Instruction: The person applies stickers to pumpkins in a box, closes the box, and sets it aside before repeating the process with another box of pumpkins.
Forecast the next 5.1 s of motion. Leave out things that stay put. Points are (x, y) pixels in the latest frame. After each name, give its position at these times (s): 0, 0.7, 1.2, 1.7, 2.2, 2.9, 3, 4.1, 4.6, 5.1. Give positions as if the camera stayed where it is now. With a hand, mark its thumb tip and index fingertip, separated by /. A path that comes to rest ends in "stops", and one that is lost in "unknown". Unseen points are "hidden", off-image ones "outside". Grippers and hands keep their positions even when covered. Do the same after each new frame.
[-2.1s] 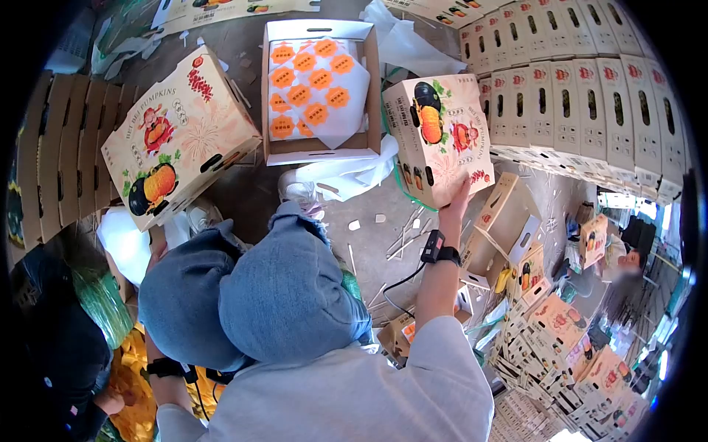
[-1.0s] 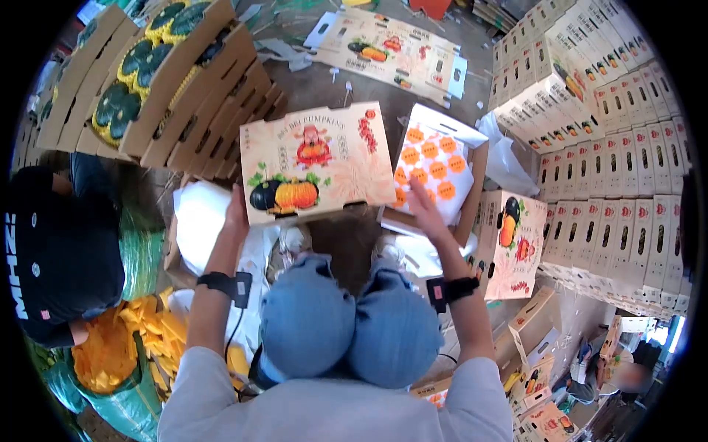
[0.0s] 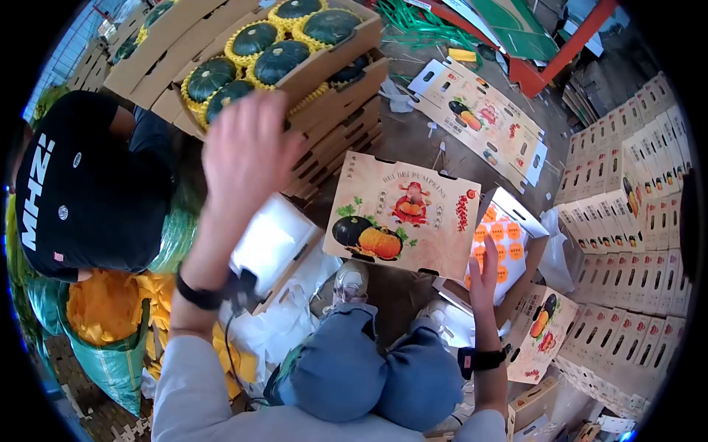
cardboard tray of six pumpkins: (274, 60) (369, 104) (444, 219) (438, 216) (430, 211) stops
white sheet of orange stickers: (503, 254) (503, 254) (503, 254) (503, 254) (484, 248) (437, 273) (429, 280) (422, 315) (422, 314) (413, 310)
orange sticker: hidden hidden hidden hidden hidden hidden hidden (416, 305) (428, 303) (422, 239)
left hand: (290, 133)/(278, 100) (350, 212)/(333, 210) (394, 268)/(397, 266) (390, 261)/(400, 245) (514, 315)/(537, 289) (406, 280)/(414, 269) (409, 281)/(414, 267) (408, 299)/(410, 285) (419, 295)/(427, 290) (426, 233)/(424, 222)
right hand: (470, 260)/(487, 239) (411, 205)/(374, 207) (446, 263)/(416, 256) (514, 257)/(523, 255) (533, 332)/(530, 323) (503, 277)/(494, 266) (490, 279)/(482, 270) (446, 317)/(443, 308) (456, 305)/(450, 304) (457, 304)/(452, 301)

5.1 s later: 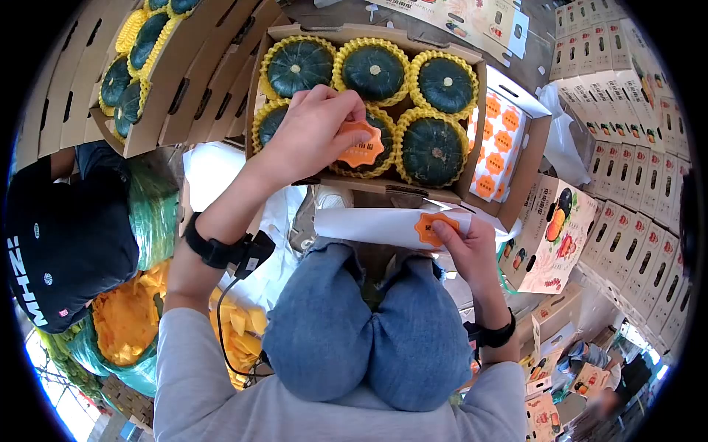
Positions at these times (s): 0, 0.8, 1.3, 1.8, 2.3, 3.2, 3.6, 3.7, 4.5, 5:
white sheet of orange stickers: (393, 228) (399, 236) (387, 215) (380, 239) (413, 203) (382, 239) (388, 218) (408, 206) (394, 220) (401, 242)
orange sticker: (436, 229) (424, 237) (266, 137) (285, 132) stops
orange sticker: hidden hidden hidden hidden hidden (323, 217) (345, 165) (303, 73) (296, 68) (292, 65)
orange sticker: hidden hidden hidden hidden hidden (389, 230) (412, 185) (425, 187) (393, 204) (411, 218)
orange sticker: hidden hidden hidden hidden hidden (442, 240) (448, 205) (465, 206) (447, 216) (457, 204)
orange sticker: hidden hidden hidden hidden hidden (311, 268) (340, 229) (344, 218) (321, 236) (344, 256)
left hand: (362, 134)/(354, 119) (412, 229)/(420, 201) (266, 145)/(254, 123) (319, 139)/(288, 45) (312, 229)/(310, 212) (306, 210)/(300, 194) (304, 142)/(308, 130) (282, 59)/(280, 53) (345, 52)/(338, 5) (393, 183)/(398, 175)
right hand: (433, 224)/(427, 218) (432, 227)/(420, 223) (433, 218)/(423, 214) (414, 234)/(409, 231) (485, 191)/(471, 188) (442, 239)/(437, 228) (448, 203)/(442, 192) (465, 204)/(460, 193) (449, 214)/(444, 204) (459, 200)/(454, 191)

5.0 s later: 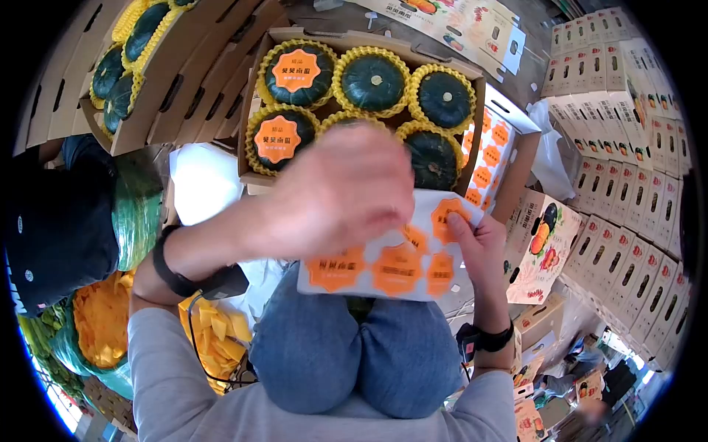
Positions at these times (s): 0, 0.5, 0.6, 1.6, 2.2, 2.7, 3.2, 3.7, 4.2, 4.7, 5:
white sheet of orange stickers: (389, 254) (389, 245) (390, 246) (443, 262) (395, 258) (442, 247) (441, 246) (441, 240) (439, 233) (435, 248) (441, 261)
orange sticker: (409, 236) (378, 76) (377, 77) (371, 78) stops
orange sticker: (449, 220) (447, 231) (449, 232) hidden (435, 167) stops
orange sticker: (334, 267) (334, 262) (333, 262) hidden hidden hidden (417, 276) (402, 206) (424, 206) (459, 103) (453, 96)
left hand: (395, 202)/(400, 194) (380, 74)/(377, 43) (382, 61)/(388, 17) (418, 284)/(435, 286) (429, 181)/(443, 139) (466, 174)/(469, 156) (430, 273)/(421, 252) (399, 197)/(403, 188) (405, 198)/(379, 198) (452, 89)/(444, 78) (453, 96)/(441, 76)
right hand: (451, 216)/(446, 207) (448, 226)/(442, 218) (451, 227)/(444, 219) (457, 246)/(440, 249) (460, 245)/(445, 248) (530, 258)/(513, 247) (509, 232)/(492, 229) (498, 261)/(499, 240) (507, 249)/(496, 235) (489, 240)/(483, 233) (495, 249)/(489, 243)

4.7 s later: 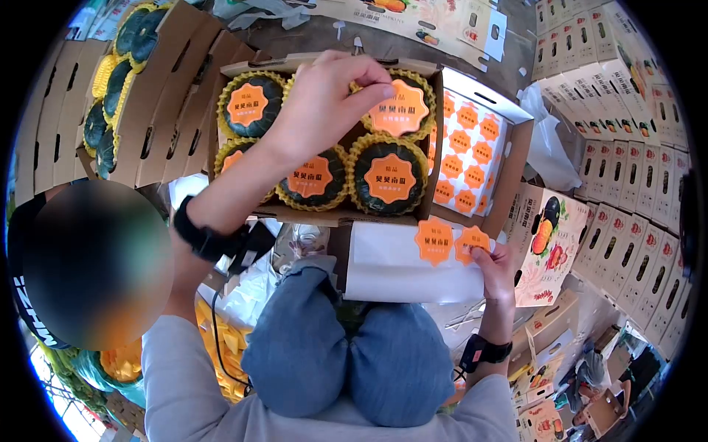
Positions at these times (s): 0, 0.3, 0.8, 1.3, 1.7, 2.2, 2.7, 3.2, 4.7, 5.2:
printed pumpkin box lid: (549, 336) (549, 336) (549, 336) (549, 336) (553, 338) (578, 412) hidden (326, 212) (283, 166) (266, 157)
white sheet of orange stickers: (416, 261) (421, 274) (444, 190) (476, 161) stops
left hand: (387, 96)/(378, 84) (403, 100)/(387, 81) (444, 105)/(469, 76) (278, 166)/(290, 109) (312, 336)/(341, 316) (287, 337)/(323, 323) (188, 407)/outside (185, 283)/(189, 200) (164, 167)/(185, 142) (146, 139)/(201, 117)
right hand: (471, 249)/(465, 242) (477, 259)/(471, 252) (497, 231)/(487, 215) (558, 326)/(559, 325) (545, 331)/(543, 336) outside outside (529, 223)/(509, 182) (492, 130)/(458, 99) (481, 93)/(417, 86)

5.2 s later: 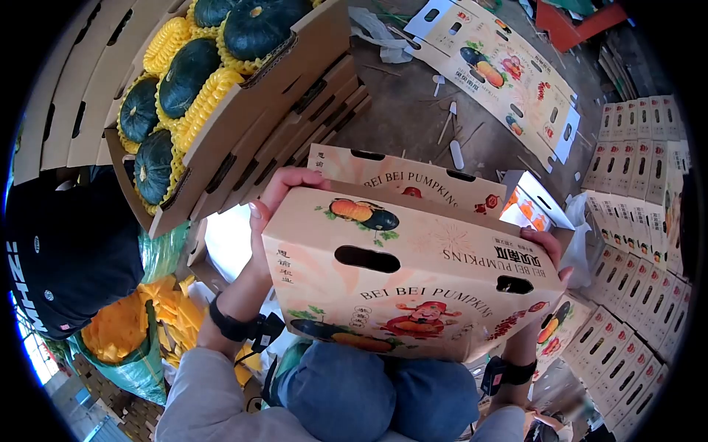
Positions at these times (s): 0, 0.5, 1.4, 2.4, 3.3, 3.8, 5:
printed pumpkin box lid: (407, 278) (417, 281) (408, 273) (557, 347) (551, 350) (551, 348) (558, 356)
cardboard tray of five pumpkins: (205, 94) (205, 94) (205, 94) (205, 94) (205, 94) (205, 94) (229, 116)
left hand: (245, 198)/(316, 178) (272, 196)/(310, 154) (294, 306)/(292, 264) (330, 343)/(344, 300) (330, 331)/(340, 298) (328, 328)/(339, 299) (255, 238)/(231, 235)
right hand: (575, 268)/(532, 233) (559, 252)/(529, 225) (473, 318)/(479, 287) (538, 391)/(538, 377) (534, 392)/(537, 375) (536, 392)/(539, 377) (475, 316)/(464, 278)

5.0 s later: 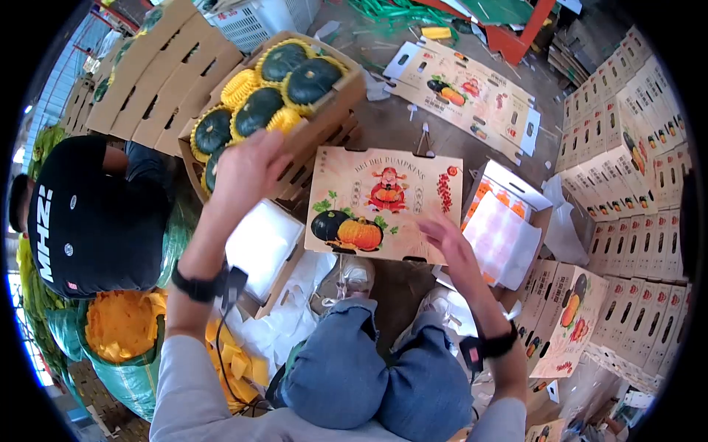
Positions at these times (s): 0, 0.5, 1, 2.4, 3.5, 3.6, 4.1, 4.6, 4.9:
white sheet of orange stickers: (500, 241) (500, 241) (500, 241) (500, 241) (507, 237) (508, 245) (477, 279) (425, 310) (437, 320)
cardboard tray of five pumpkins: (269, 113) (397, 199) (411, 203) stops
left hand: (283, 157)/(271, 151) (360, 272)/(363, 269) (365, 253)/(368, 253) (387, 318)/(404, 311) (369, 311)/(378, 300) (370, 312)/(379, 300) (416, 308)/(432, 295) (339, 342)/(351, 340) (374, 299)/(378, 286)
right hand: (445, 233)/(432, 212) (471, 238)/(448, 228) (507, 279)/(510, 262) (504, 274)/(510, 259) (504, 272)/(507, 270) (513, 273)/(516, 271) (540, 314)/(541, 286) (514, 335)/(506, 324) (487, 344)/(486, 323)

